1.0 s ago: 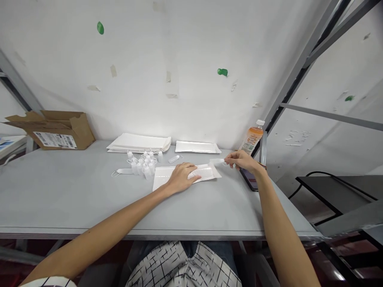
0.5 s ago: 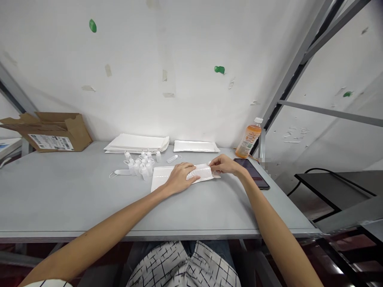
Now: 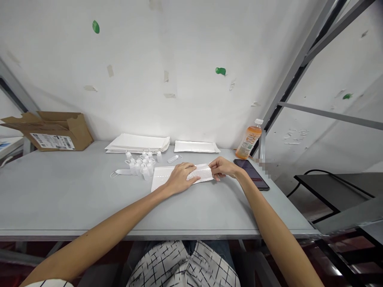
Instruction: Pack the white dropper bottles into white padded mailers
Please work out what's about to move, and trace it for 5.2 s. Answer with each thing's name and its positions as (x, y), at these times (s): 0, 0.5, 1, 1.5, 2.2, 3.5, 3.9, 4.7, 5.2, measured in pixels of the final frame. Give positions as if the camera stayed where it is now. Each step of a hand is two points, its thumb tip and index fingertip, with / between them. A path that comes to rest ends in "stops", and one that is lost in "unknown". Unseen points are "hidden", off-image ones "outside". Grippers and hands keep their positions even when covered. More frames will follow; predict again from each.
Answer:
white padded mailer: (186, 175) (186, 175) (202, 166) (205, 160) (202, 143) stops
white padded mailer: (140, 141) (140, 141) (140, 141) (140, 141) (140, 141) (149, 123) (168, 100) (205, 138) (195, 167)
white dropper bottle: (174, 159) (174, 159) (174, 159) (174, 159) (174, 159) (174, 159) (174, 159) (201, 155) (219, 153)
left hand: (199, 177)/(198, 169) (200, 178)/(199, 170) (205, 177)/(200, 158) (194, 176)/(197, 152) (190, 161)/(191, 154) (139, 123)/(142, 122) (156, 103)/(162, 104) (192, 143)/(196, 143) (201, 178)/(194, 174)
right hand: (212, 174)/(207, 176) (213, 161)/(216, 166) (222, 151)/(226, 156) (238, 134)/(228, 148) (217, 137)/(222, 142) (209, 154)/(208, 159) (192, 158)/(188, 154) (219, 152)/(218, 153) (222, 154)/(223, 155)

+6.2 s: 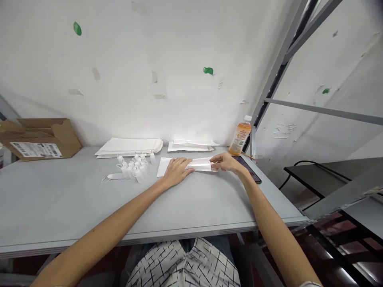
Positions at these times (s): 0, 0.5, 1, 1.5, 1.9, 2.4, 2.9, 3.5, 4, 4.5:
white dropper bottle: (153, 159) (153, 159) (153, 159) (153, 159) (153, 159) (169, 146) (209, 156) hidden hidden hidden
right hand: (211, 168)/(208, 164) (210, 167)/(211, 167) (208, 166)/(205, 165) (202, 150)/(201, 151) (155, 151)/(154, 149) (173, 142)/(174, 144) (212, 151)/(214, 152) (209, 166)/(211, 168) (208, 166)/(204, 166) (206, 166)/(201, 164)

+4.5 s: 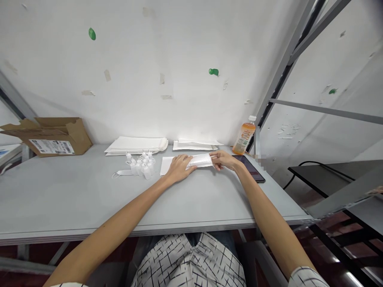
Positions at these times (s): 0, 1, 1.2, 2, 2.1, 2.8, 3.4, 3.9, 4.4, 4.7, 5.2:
white padded mailer: (190, 163) (198, 150) (200, 150) (207, 134) (204, 134) (200, 139) stops
white padded mailer: hidden hidden hidden (134, 143) (134, 143) (134, 143) (141, 143) (149, 112) (201, 156) (204, 162) (187, 169)
left hand: (195, 166)/(194, 158) (200, 163)/(193, 144) (199, 167)/(192, 143) (194, 158)/(187, 140) (191, 157)/(187, 138) (132, 147)/(143, 140) (137, 147)/(140, 144) (145, 117)/(147, 117) (199, 162)/(198, 161) (194, 162)/(192, 159) (141, 138)/(144, 141)
right hand: (211, 164)/(206, 162) (219, 143)/(221, 145) (220, 142)/(222, 145) (212, 133)/(214, 138) (210, 132)/(212, 138) (205, 150)/(208, 154) (204, 151)/(206, 156) (212, 140)/(212, 148) (219, 142)/(217, 144) (218, 153)/(217, 150) (182, 156)/(183, 152)

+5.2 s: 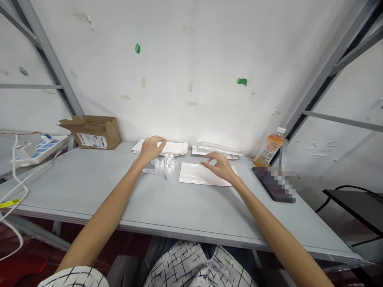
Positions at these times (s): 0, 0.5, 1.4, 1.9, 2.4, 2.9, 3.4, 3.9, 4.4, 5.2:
white dropper bottle: (171, 161) (170, 163) (198, 162) (230, 164) (235, 168) (234, 166) (231, 167) (230, 168) (234, 168) (235, 160)
left hand: (166, 140)/(167, 143) (155, 139)/(159, 144) (164, 138)/(169, 144) (217, 184)/(215, 172) (215, 181)/(214, 172) (214, 179)/(212, 171) (213, 179)/(212, 171) (213, 177)/(212, 169) (213, 177)/(213, 169) (214, 173)/(213, 164)
right hand: (203, 162)/(203, 158) (172, 164)/(171, 160) (203, 154)/(203, 153) (239, 163)/(238, 162) (237, 165)/(240, 163) (239, 170)/(241, 166) (235, 173)/(235, 171) (236, 173)/(237, 172) (241, 168)/(239, 168) (240, 160)/(239, 161)

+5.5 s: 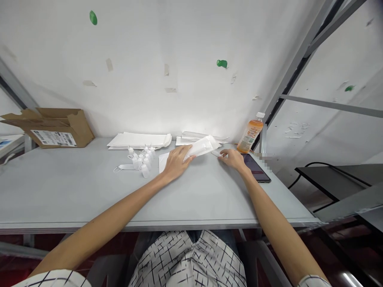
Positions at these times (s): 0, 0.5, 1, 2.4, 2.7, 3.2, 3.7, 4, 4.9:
white padded mailer: (189, 153) (192, 155) (192, 159) (194, 161) (195, 160) (203, 158) (202, 151) (202, 150) (201, 134)
white dropper bottle: (216, 154) (221, 141) (221, 149) hidden hidden hidden hidden hidden hidden
left hand: (194, 156)/(193, 147) (196, 159)/(196, 148) (198, 161)/(197, 152) (199, 164)/(199, 155) (199, 164)/(200, 154) (200, 171)/(201, 154) (185, 163)/(195, 150) (190, 164)/(194, 150) (194, 163)/(194, 151)
right hand: (220, 157)/(220, 155) (226, 144)/(227, 144) (224, 147)/(224, 148) (220, 148)/(220, 149) (218, 145)/(219, 155) (221, 149)/(221, 149) (213, 144)/(210, 152) (206, 151)/(208, 154) (208, 132)/(211, 133)

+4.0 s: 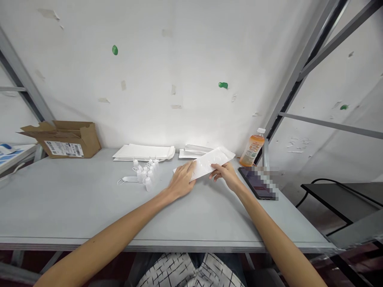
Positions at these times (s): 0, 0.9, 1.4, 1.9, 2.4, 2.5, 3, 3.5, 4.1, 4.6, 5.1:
white padded mailer: (205, 163) (203, 147) stops
white padded mailer: (145, 151) (145, 151) (145, 151) (145, 151) (149, 151) (148, 151) (159, 137) (210, 163) (195, 178) stops
left hand: (193, 177)/(197, 163) (197, 177)/(197, 164) (194, 170)/(198, 162) (139, 140)/(148, 137) (141, 159)/(146, 151) (143, 157)/(146, 153) (145, 133)/(147, 134) (198, 174)/(202, 176) (164, 138)/(162, 146) (135, 139)/(137, 148) (136, 139)/(138, 148)
right hand: (209, 164)/(211, 167) (210, 145)/(213, 146) (208, 155)/(209, 161) (205, 162)/(208, 168) (205, 163)/(208, 169) (205, 163)/(208, 169) (207, 158)/(210, 165) (226, 151)/(224, 154) (205, 162)/(207, 160) (140, 179)/(148, 168) (152, 174)/(152, 179)

